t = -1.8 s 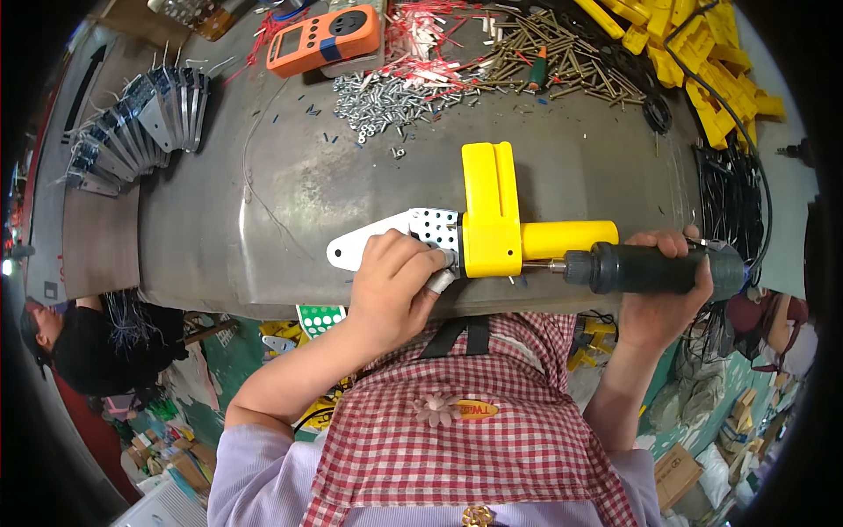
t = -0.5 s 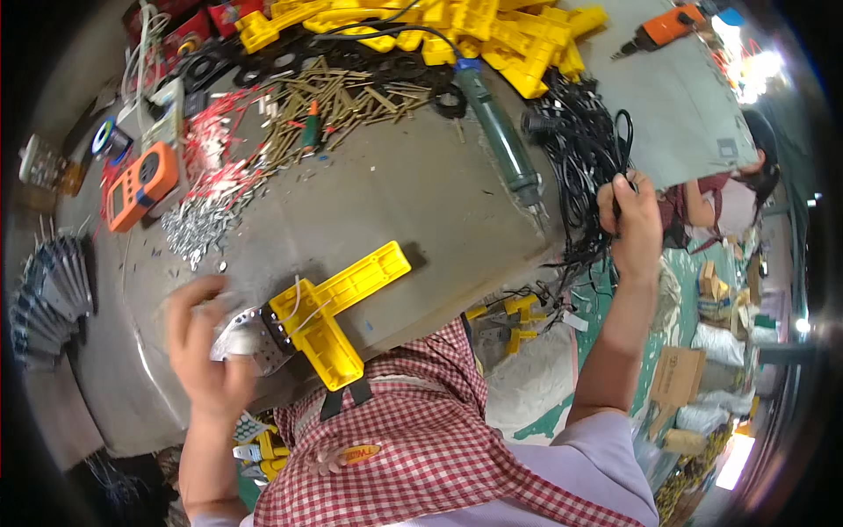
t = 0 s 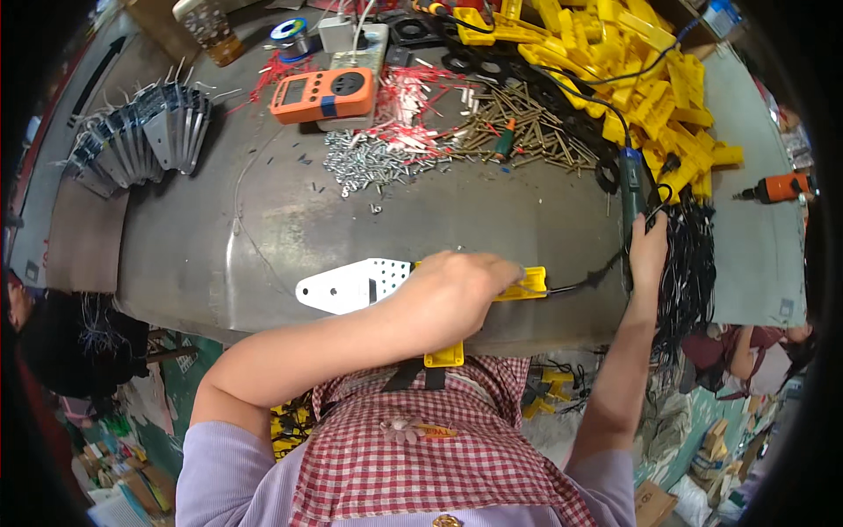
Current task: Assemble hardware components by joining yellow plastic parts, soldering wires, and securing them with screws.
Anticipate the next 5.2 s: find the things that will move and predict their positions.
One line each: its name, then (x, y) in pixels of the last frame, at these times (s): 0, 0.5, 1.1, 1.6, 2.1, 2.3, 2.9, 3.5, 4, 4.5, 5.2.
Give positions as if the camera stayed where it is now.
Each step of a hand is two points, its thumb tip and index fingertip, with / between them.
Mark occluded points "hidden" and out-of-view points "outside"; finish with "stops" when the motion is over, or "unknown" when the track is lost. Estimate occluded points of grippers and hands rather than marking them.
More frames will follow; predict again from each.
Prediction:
black power cord: (616, 257) (606, 262) (584, 254) (583, 249) (587, 250) (586, 245) (587, 252) (586, 245) (594, 255) (594, 257) (599, 252)
white insulating sleeve: hidden hidden (419, 192) (417, 205) (426, 212) (430, 216) (445, 230) (457, 227) (464, 225) (472, 240) (499, 265)
white insulating sleeve: hidden hidden hidden hidden hidden hidden hidden hidden hidden (391, 182) (482, 259)
left hand: (490, 294)/(511, 277) (403, 149)/(416, 134) (401, 198)/(411, 173) (404, 208)/(415, 185) (418, 206)/(425, 177) (442, 240)/(455, 214) (455, 240)/(439, 176) (456, 262)/(464, 201) (388, 154)/(382, 136) (363, 191)/(377, 169) (454, 254)/(468, 240)
right hand: (642, 218)/(656, 209) (517, 268)/(521, 242) (474, 254)/(466, 247) (474, 221)/(473, 220) (478, 213)/(474, 218) (491, 215)/(482, 219) (475, 250)/(481, 249) (474, 265)/(472, 224) (492, 233)/(481, 234) (484, 228)/(476, 227) (497, 238)/(487, 238)

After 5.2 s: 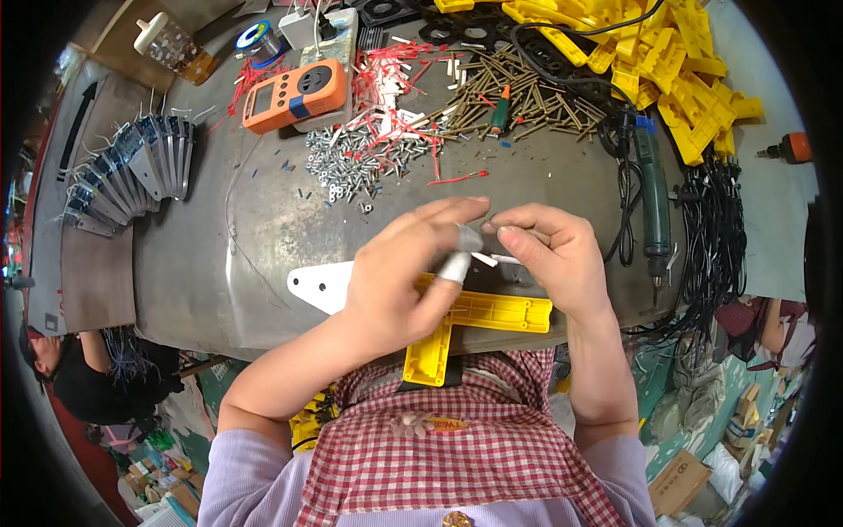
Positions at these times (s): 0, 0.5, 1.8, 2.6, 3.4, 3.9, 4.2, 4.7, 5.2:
black power cord: (620, 237) (618, 239) (615, 237) (596, 222) (601, 214) (605, 253) (593, 253) (584, 254) (585, 246)
white insulating sleeve: (506, 260) (485, 267) (484, 248) hidden hidden hidden hidden hidden hidden
white insulating sleeve: (483, 258) (465, 235) (490, 242) hidden hidden hidden hidden hidden hidden
red wire with indicator light: (460, 178) (460, 178) (460, 178) (483, 166) (475, 209) (425, 246) (426, 262) stops
left hand: (451, 255)/(464, 239) (443, 243)/(454, 225) (444, 236)/(447, 224) (475, 209)/(472, 191) (459, 221)/(472, 190) (417, 247)/(414, 233) (419, 263)/(410, 251) (434, 279)/(425, 259) (438, 274)/(433, 257)
right hand: (500, 230)/(490, 229) (489, 254)/(498, 242) (497, 255)/(486, 217) (481, 179)/(477, 178) (525, 204)/(521, 200) (476, 267)/(462, 250) (460, 256)/(463, 244) (457, 258)/(454, 248) (467, 265)/(455, 237)

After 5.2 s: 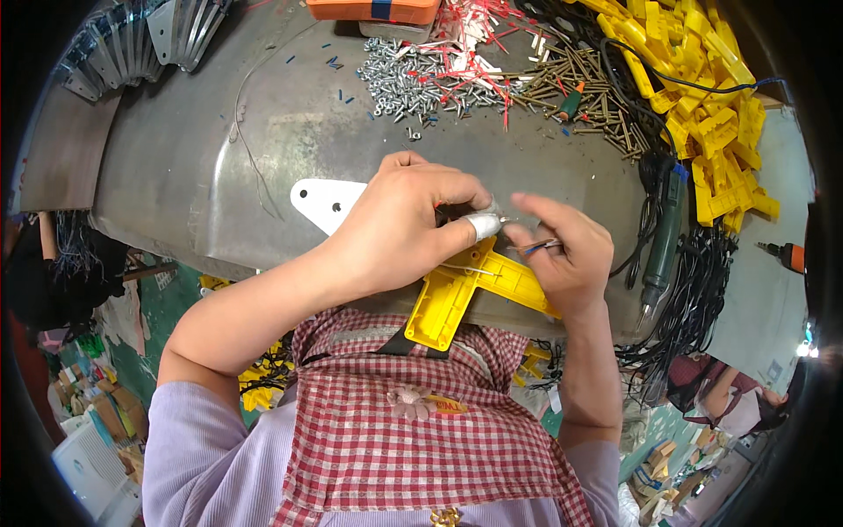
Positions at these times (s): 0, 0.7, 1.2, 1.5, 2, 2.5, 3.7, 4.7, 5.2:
black power cord: (632, 254) (640, 252) (634, 255) (632, 258) (631, 248) (632, 253) (640, 239) (626, 260) (626, 260)
red wire with indicator light: (469, 216) (448, 232) (464, 198) (463, 203) (459, 229) (460, 247) (449, 179) (462, 173) (470, 179)
left hand: (479, 231)/(478, 212) (475, 230)/(474, 210) (481, 203)/(484, 175) (481, 210)/(483, 183) (485, 218)/(493, 160) (472, 221)/(501, 169) (470, 194)/(482, 110) (455, 228)/(462, 214) (465, 241)/(472, 225)
right hand: (507, 232)/(513, 199) (511, 231)/(515, 218) (519, 206)/(521, 199) (517, 216)/(519, 199) (511, 211)/(513, 213) (498, 213)/(493, 213) (498, 206)/(496, 191) (493, 260)/(499, 250) (504, 232)/(511, 228)

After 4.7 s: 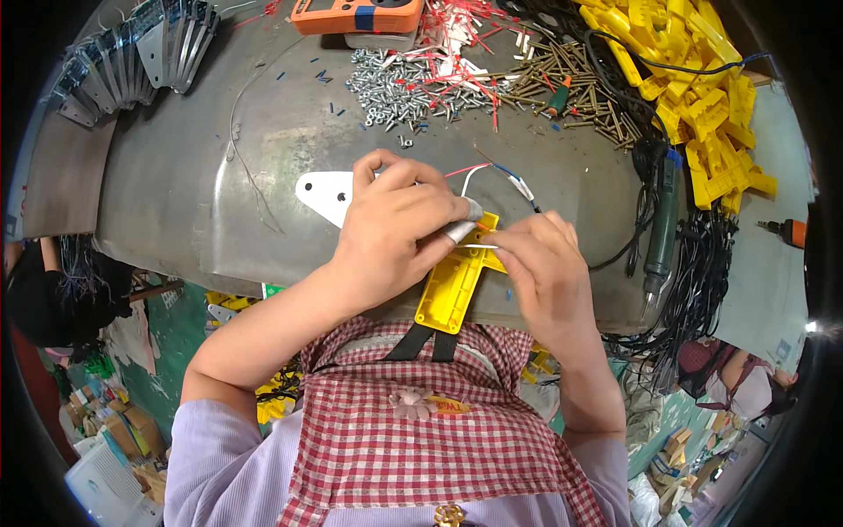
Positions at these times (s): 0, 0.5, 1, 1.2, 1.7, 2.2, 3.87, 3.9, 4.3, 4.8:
black power cord: (622, 250) (622, 250) (593, 266) (589, 265) (574, 258) (630, 245) (637, 244) (635, 243) (619, 236) (626, 245)
white insulating sleeve: (526, 188) (526, 188) (540, 181) (557, 187) (564, 202) hidden hidden hidden hidden hidden
red wire with indicator light: (454, 175) (462, 180) (469, 179) (473, 177) (475, 179) (478, 177) hidden hidden (466, 190) (466, 190)
left hand: (451, 230)/(456, 216) (461, 242)/(466, 226) (465, 232)/(466, 213) (465, 232)/(468, 210) (465, 229)/(466, 208) (469, 226)/(467, 205) (468, 217)/(490, 149) (468, 217)/(487, 147) (403, 225)/(422, 174) (307, 177)/(327, 153)
right hand: (491, 259)/(496, 249) (499, 230)/(506, 226) (530, 145)/(521, 143) (547, 144)/(537, 134) (552, 147)/(542, 139) (508, 215)/(502, 200) (493, 219)/(494, 219) (492, 217)/(494, 219) (524, 210)/(527, 204) (492, 13)/outside

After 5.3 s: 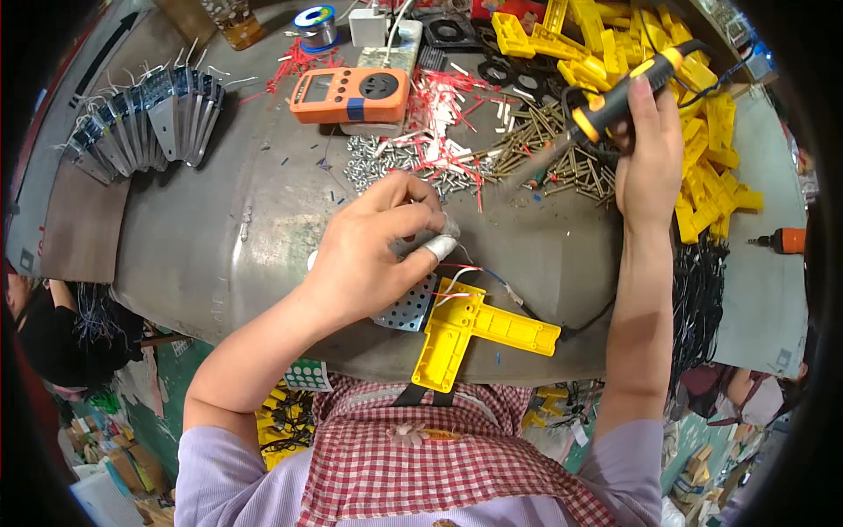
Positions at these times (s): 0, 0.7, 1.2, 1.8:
black and yellow soldering iron: (610, 108) (581, 162) (582, 163) (567, 172)
thin solder wire: (464, 248) (474, 261) (476, 260) (477, 290)
left hand: (435, 247)/(435, 230) (443, 257)/(439, 242) (447, 259)/(446, 243) (451, 285)/(457, 271)
right hand: (636, 81)/(618, 87) (618, 119)/(604, 130) (619, 122)/(604, 123) (599, 120)/(585, 138)

